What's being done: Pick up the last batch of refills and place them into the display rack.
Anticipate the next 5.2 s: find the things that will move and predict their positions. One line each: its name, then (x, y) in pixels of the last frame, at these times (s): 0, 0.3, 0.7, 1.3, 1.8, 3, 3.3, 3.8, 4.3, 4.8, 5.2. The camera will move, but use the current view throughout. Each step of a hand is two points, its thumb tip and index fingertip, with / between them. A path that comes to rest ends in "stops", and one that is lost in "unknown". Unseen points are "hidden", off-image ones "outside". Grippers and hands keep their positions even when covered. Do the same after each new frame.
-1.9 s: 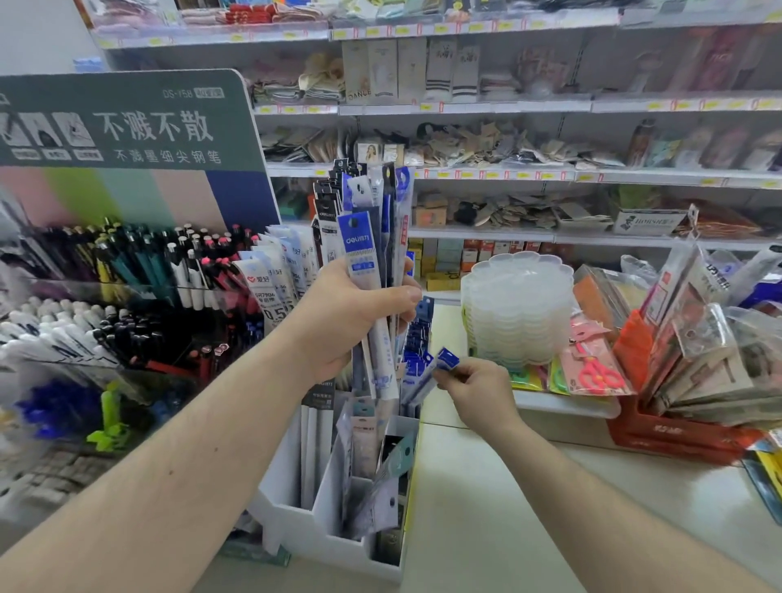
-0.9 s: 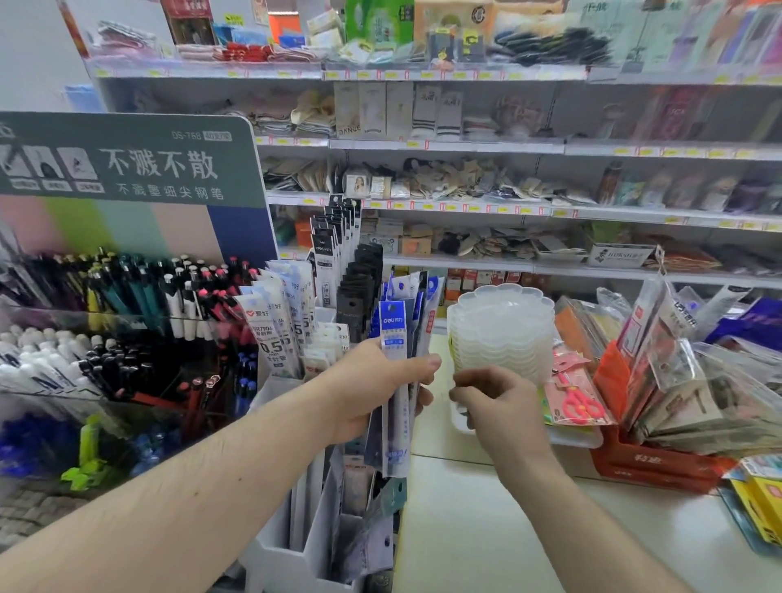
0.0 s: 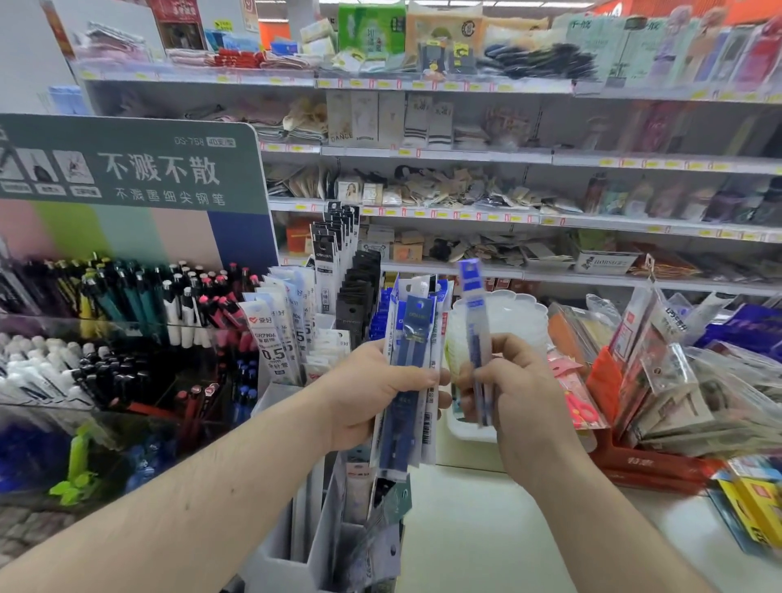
bundle of pen refill packs: (411, 373) (414, 385) (403, 389) (388, 341) (408, 330) (396, 330) (365, 328) (356, 343) (381, 382) (460, 441) (445, 450)
blue-topped refill pack: (478, 342) (466, 343) (477, 334) (557, 285) (451, 309) (451, 365) (446, 398) (402, 425) hidden hidden hidden
dark navy refill pack: (407, 381) (416, 393) (416, 397) (512, 324) (429, 339) (411, 365) (411, 365) (411, 365) hidden hidden hidden
small bunch of blue refill packs: hidden hidden hidden hidden hidden hidden hidden hidden hidden (494, 417) (528, 410)
left hand: (437, 378)/(439, 367) (443, 401)/(450, 369) (449, 392)/(447, 365) (418, 333)/(422, 337) (441, 327)/(441, 328) (427, 320)/(440, 316) (397, 318)/(402, 313) (391, 330)/(393, 327) (417, 362)/(417, 362) (498, 401)/(497, 393) (461, 451)/(467, 415)
right hand: (470, 376)/(462, 359) (411, 362)/(434, 358) (442, 355)/(453, 368) (520, 286)/(528, 313) (444, 306)/(440, 320) (455, 373)/(450, 373) (439, 418)/(447, 425) (404, 444)/(400, 442) (424, 412)/(416, 410) (463, 440)/(474, 410) (502, 415)/(491, 411)

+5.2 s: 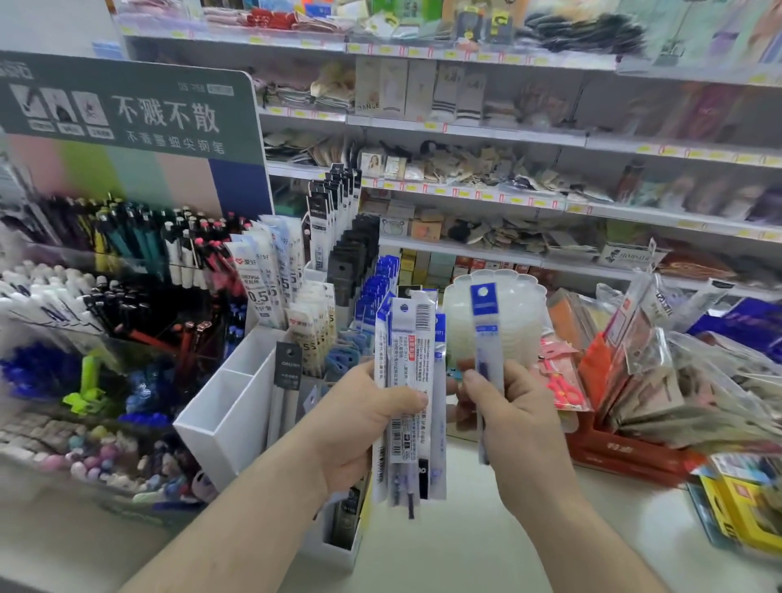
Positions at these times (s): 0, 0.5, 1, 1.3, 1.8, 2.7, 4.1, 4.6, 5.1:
bundle of pen refill packs: (408, 401) (388, 407) (401, 398) (392, 391) (398, 393) (291, 368) (356, 380) (378, 380) (359, 371)
small bunch of blue refill packs: (489, 370) (473, 350) (484, 353) (494, 368) (447, 378) (400, 375) hidden hidden hidden
white 0.5 refill packs: hidden hidden hidden hidden hidden hidden (356, 367) (421, 381) (453, 359)
left hand: (421, 403)/(435, 372) (429, 401)/(421, 365) (457, 400)/(441, 372) (430, 398)/(417, 364) (435, 398)/(432, 367) (334, 347)/(329, 329) (378, 324)/(390, 346) (401, 377)/(419, 350) (372, 361)/(391, 341)
right hand: (464, 374)/(452, 368) (432, 364)/(431, 377) (448, 346)/(437, 357) (492, 332)/(445, 352) (451, 345)/(416, 349) (399, 374)/(401, 389) (345, 388)/(362, 338) (414, 368)/(405, 351) (450, 342)/(445, 339)

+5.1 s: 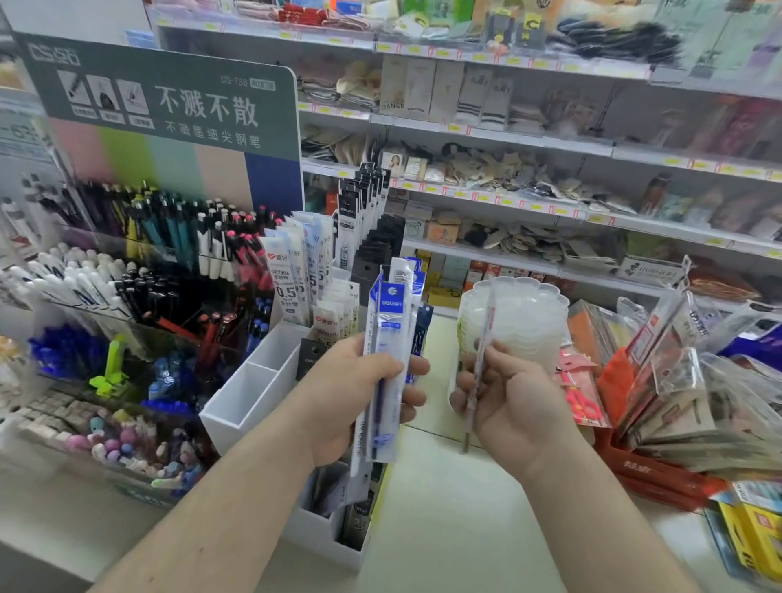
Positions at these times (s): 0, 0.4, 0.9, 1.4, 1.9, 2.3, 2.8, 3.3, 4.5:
bundle of pen refill packs: (384, 373) (373, 370) (364, 388) (353, 387) (364, 376) (356, 369) (357, 378) (317, 367) (235, 258)
white 0.5 refill packs: (479, 367) (493, 399) (443, 313) (452, 326) (471, 326) (461, 347) (419, 350) (397, 337) (299, 266)
left hand: (397, 363)/(417, 345) (417, 368)/(407, 352) (408, 367)/(424, 363) (391, 382)/(419, 355) (394, 350)/(403, 344) (391, 376)/(393, 346) (396, 380)/(400, 353) (356, 366)/(359, 348) (260, 283)/(277, 249)
right hand: (476, 349)/(472, 346) (477, 350)/(439, 356) (371, 333)/(395, 324) (391, 339)/(412, 333) (414, 323)/(428, 317) (474, 283)/(408, 326) (423, 303)/(384, 305) (391, 303)/(378, 307) (281, 261)/(292, 263)

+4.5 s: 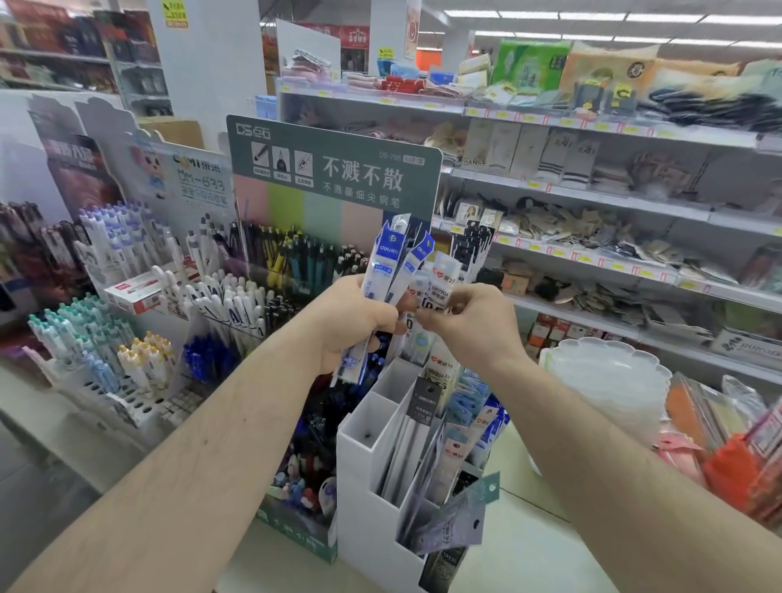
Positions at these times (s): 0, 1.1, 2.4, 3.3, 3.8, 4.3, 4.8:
bundle of pen refill packs: (375, 300) (365, 296) (564, 456) (564, 446) (490, 378) (419, 373) (427, 372)
refill pack with blue ends: hidden hidden (640, 454) (637, 444) (626, 401) (584, 373) (498, 355)
small bunch of blue refill packs: hidden hidden (578, 473) (605, 456) (519, 377) (442, 362) (452, 366)
left hand: (393, 323)/(410, 295) (387, 320)/(396, 298) (604, 468)/(607, 443) (611, 455)/(607, 442) (526, 393)/(523, 367) (449, 373)/(448, 344) (457, 373)/(455, 348)
right hand: (410, 305)/(417, 308) (404, 317)/(417, 326) (573, 421)/(585, 415) (607, 405)/(592, 399) (629, 367)/(608, 368) (582, 360)/(583, 363) (495, 349)/(495, 357)

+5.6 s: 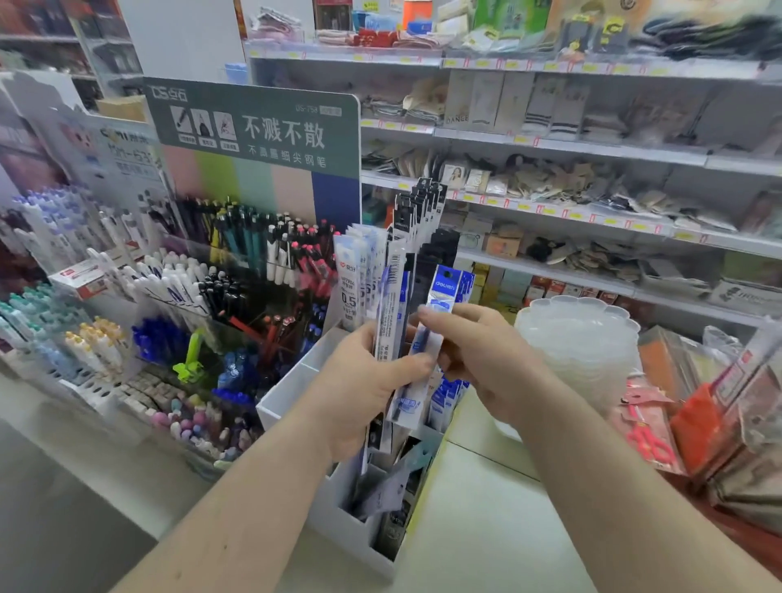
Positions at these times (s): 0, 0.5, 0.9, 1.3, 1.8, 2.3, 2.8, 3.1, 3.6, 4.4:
bundle of pen refill packs: (391, 342) (409, 372) (401, 365) (408, 365) (417, 362) (409, 363) (432, 351) (439, 368) (400, 362) (346, 369)
small bunch of blue refill packs: (428, 347) (484, 317) (501, 328) (507, 344) (478, 355) (516, 346) (487, 352) (498, 353) (560, 336) (445, 334)
refill pack with blue ends: hidden hidden hidden hidden hidden hidden (443, 349) (430, 410) (484, 364) hidden
left hand: (432, 354)/(428, 328) (439, 359)/(460, 336) (436, 352)/(454, 345) (459, 375)/(452, 352) (467, 364)/(460, 348) (431, 345)/(439, 353) (462, 392)/(462, 349) (456, 390)/(480, 356) (419, 353)/(435, 346) (372, 357)/(378, 348)
right hand: (413, 309)/(414, 339) (429, 327)/(443, 348) (452, 326)/(458, 347) (470, 319)/(471, 338) (492, 314)/(461, 318) (517, 314)/(496, 323) (436, 347)/(441, 342) (456, 343)/(453, 345) (514, 318)/(521, 328) (448, 354)/(444, 358)

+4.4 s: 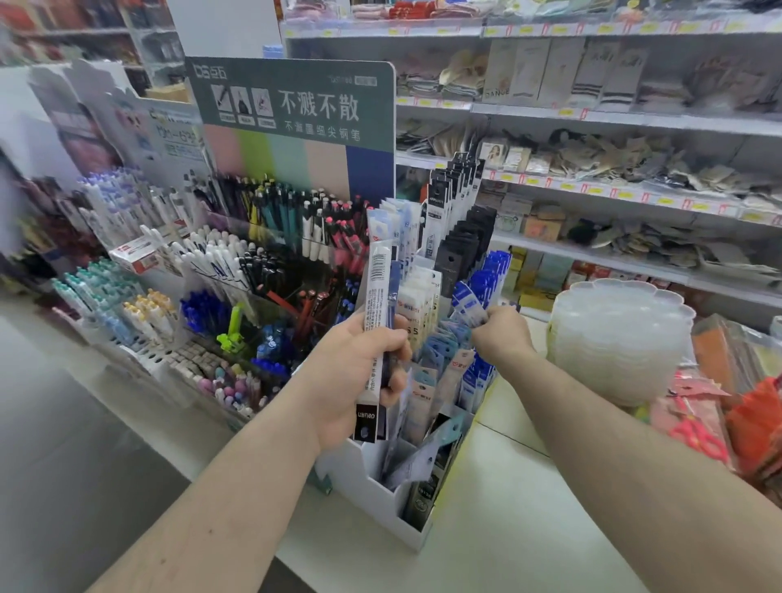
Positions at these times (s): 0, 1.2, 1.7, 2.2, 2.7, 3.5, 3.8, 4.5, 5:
bundle of pen refill packs: (376, 342) (444, 334) (420, 333) (413, 341) (402, 345) (415, 368) (428, 369) (438, 328) (436, 336)
small bunch of blue refill packs: (477, 314) (507, 316) (594, 331) (496, 379) (473, 381) hidden hidden hidden hidden
dark navy refill pack: hidden hidden (443, 312) (424, 329) (415, 329) (428, 372) (467, 371) (534, 304) (502, 327)
left hand: (403, 331)/(409, 323) (486, 356)/(484, 340) (459, 347)/(452, 336) (444, 357)/(440, 345) (435, 365)/(432, 351) (436, 381)/(467, 360) (458, 378)/(481, 354) (450, 334)/(473, 319) (452, 346)/(473, 328)
right hand: (480, 335)/(475, 338) (505, 296)/(498, 300) (589, 325)/(591, 329) (494, 378)/(498, 391) (466, 391)/(469, 395) (463, 326)/(464, 323) (458, 334)/(456, 342) (541, 294)/(536, 301) (506, 343)/(500, 352)

